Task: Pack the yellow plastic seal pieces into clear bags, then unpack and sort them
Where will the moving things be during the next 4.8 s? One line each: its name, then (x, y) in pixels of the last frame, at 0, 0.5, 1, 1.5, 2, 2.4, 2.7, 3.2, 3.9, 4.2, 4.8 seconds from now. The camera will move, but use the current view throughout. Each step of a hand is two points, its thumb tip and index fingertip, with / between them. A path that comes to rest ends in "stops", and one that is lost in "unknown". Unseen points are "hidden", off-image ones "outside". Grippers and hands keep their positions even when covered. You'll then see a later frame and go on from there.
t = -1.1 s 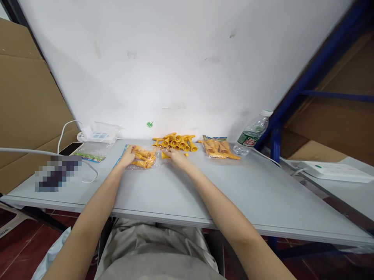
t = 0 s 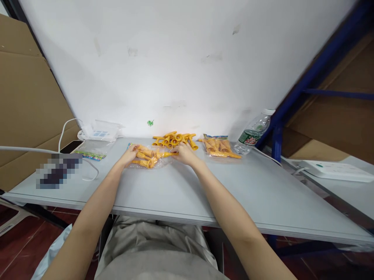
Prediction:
yellow plastic seal piece: (169, 154) (165, 158) (159, 160) (159, 159) (158, 157) hidden hidden hidden hidden hidden hidden
left hand: (140, 149)/(141, 147) (142, 149)/(142, 147) (145, 146)/(145, 149) (146, 148)/(144, 147) (149, 155)/(146, 155) (150, 154)/(148, 155) (143, 143)/(143, 144) (142, 146)/(144, 148) (140, 144)/(140, 146) (141, 148)/(141, 147) (133, 153)/(132, 147)
right hand: (173, 155)/(171, 157) (164, 158)/(165, 160) (158, 159)/(156, 159) (165, 155)/(166, 159) (163, 154)/(163, 155) (159, 156)/(161, 153) (159, 157)/(163, 153) (159, 157)/(163, 159) (154, 160)/(161, 163) (152, 161)/(158, 164) (157, 156)/(160, 160)

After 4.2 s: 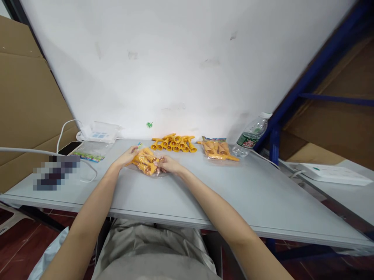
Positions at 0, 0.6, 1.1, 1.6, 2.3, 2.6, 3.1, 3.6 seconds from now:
clear plastic bag with colorful header: (146, 162) (138, 159) (139, 162) (148, 177) (156, 169) (159, 167) (161, 169) (161, 170)
left hand: (140, 149)/(140, 148) (132, 155)/(131, 148) (129, 146)/(130, 151) (142, 154)/(140, 157) (147, 151)/(144, 149) (150, 150)/(148, 148) (148, 151)/(149, 149) (146, 155)/(146, 153)
right hand: (151, 163)/(157, 166) (156, 158)/(159, 162) (161, 158)/(162, 159) (166, 154)/(168, 151) (173, 149)/(171, 150) (175, 149)/(174, 148) (172, 151)/(172, 151) (173, 155)/(174, 154)

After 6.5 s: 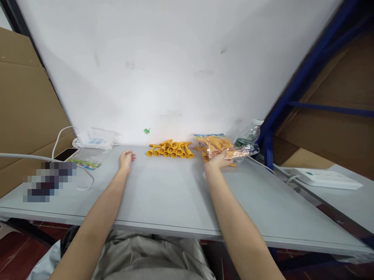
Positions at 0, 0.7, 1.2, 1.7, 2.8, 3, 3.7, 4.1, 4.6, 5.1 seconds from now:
clear plastic bag with colorful header: (225, 149) (219, 151) (219, 154) (215, 153) stops
clear plastic bag with colorful header: (89, 159) (89, 159) (89, 159) (89, 159) (89, 159) (89, 159) (94, 153) (120, 142) (134, 154) (124, 154)
left hand: (132, 154)/(131, 152) (132, 151)/(132, 151) (131, 151)/(132, 152) (131, 152)/(132, 152) (132, 159)/(129, 151) (121, 158)/(110, 152) (116, 156)/(111, 149) (123, 151)/(129, 148) (128, 157)/(127, 155) (121, 158)/(118, 155)
right hand: (225, 150)/(229, 151) (217, 146)/(219, 145) (212, 153)/(236, 153) (193, 149)/(199, 136) (168, 164)/(163, 162) (168, 164)/(164, 162) (168, 165)/(163, 162) (168, 164)/(164, 162) stops

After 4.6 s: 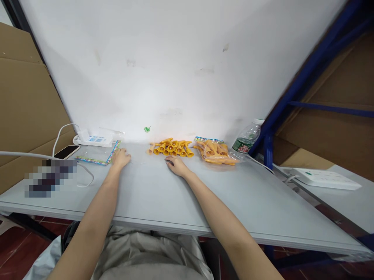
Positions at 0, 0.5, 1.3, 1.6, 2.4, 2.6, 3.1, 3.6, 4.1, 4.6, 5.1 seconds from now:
clear plastic bag with colorful header: (134, 152) (125, 152) (121, 153) (121, 154) (121, 154) (130, 153) (136, 154) (145, 158) (145, 158) (148, 160) (143, 163)
yellow plastic seal piece: hidden (151, 151) (150, 151) (153, 154) (149, 157) (149, 159) (145, 161) (142, 164) (142, 164) (141, 163) (137, 169)
left hand: (128, 155)/(127, 153) (121, 156)/(119, 153) (126, 155)/(127, 156) (139, 158)/(135, 157) (138, 158)/(140, 159) (143, 160)/(146, 159) (124, 151)/(123, 149) (122, 150)/(125, 148) (120, 151)/(122, 148) (128, 157)/(129, 152) (132, 155)/(133, 147)
right hand: (168, 163)/(164, 160) (167, 161)/(162, 158) (154, 155)/(151, 153) (157, 161)/(158, 158) (154, 162)/(152, 155) (151, 163)/(150, 156) (150, 167)/(150, 161) (148, 169)/(145, 165) (149, 169)/(145, 164) (150, 168)/(148, 164) (143, 173)/(141, 167)

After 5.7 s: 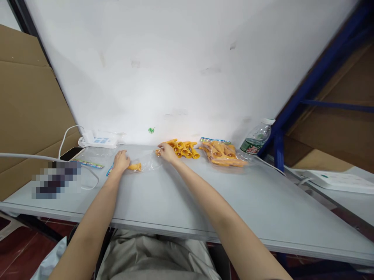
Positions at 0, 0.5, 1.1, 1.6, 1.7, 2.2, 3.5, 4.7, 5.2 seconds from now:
yellow plastic seal piece: hidden (166, 144) (162, 143) (167, 159) (164, 159) (145, 161) (136, 157) (142, 159) (144, 159)
yellow plastic seal piece: hidden hidden hidden (162, 149) (162, 149) (162, 149) (163, 151) (171, 163) (165, 160)
left hand: (127, 157)/(127, 150) (127, 157)/(127, 151) (128, 157)/(129, 153) (128, 158)/(129, 156) (128, 157)/(129, 156) (132, 156)/(133, 155) (131, 156)/(132, 154) (137, 158)/(138, 155) (138, 158)/(141, 156)
right hand: (162, 150)/(157, 147) (158, 153)/(158, 150) (167, 143)/(167, 141) (175, 158)/(175, 156) (171, 159)/(171, 157) (152, 165)/(151, 162) (168, 157)/(165, 152) (176, 161)/(173, 162) (172, 163)/(171, 165)

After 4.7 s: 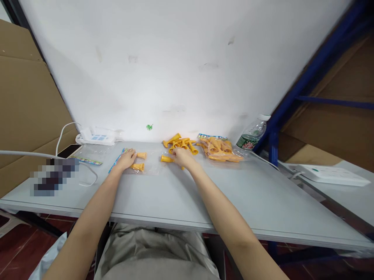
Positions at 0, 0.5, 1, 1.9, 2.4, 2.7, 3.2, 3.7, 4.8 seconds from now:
clear plastic bag with colorful header: (140, 162) (142, 162) (147, 164) (145, 161) (144, 159) stops
yellow plastic seal piece: (169, 159) (163, 156) (159, 157) (150, 155) (147, 153) (145, 151) stops
yellow plastic seal piece: (171, 141) (171, 141) (171, 141) (171, 141) (171, 141) (171, 141) (171, 141) (171, 140) (164, 153)
left hand: (136, 154)/(137, 152) (137, 154)/(140, 152) (140, 154)/(143, 157) (137, 150)/(140, 147) (136, 150)/(137, 146) (135, 150)/(137, 146) (130, 149)/(133, 145) (136, 153)/(138, 148) (135, 152)/(137, 148)
right hand: (174, 157)/(171, 158) (170, 159)/(169, 162) (168, 160)/(168, 162) (160, 159)/(160, 155) (157, 156)/(158, 153) (154, 156)/(152, 152) (154, 156)/(150, 154) (167, 145)/(164, 144) (172, 146)/(170, 142)

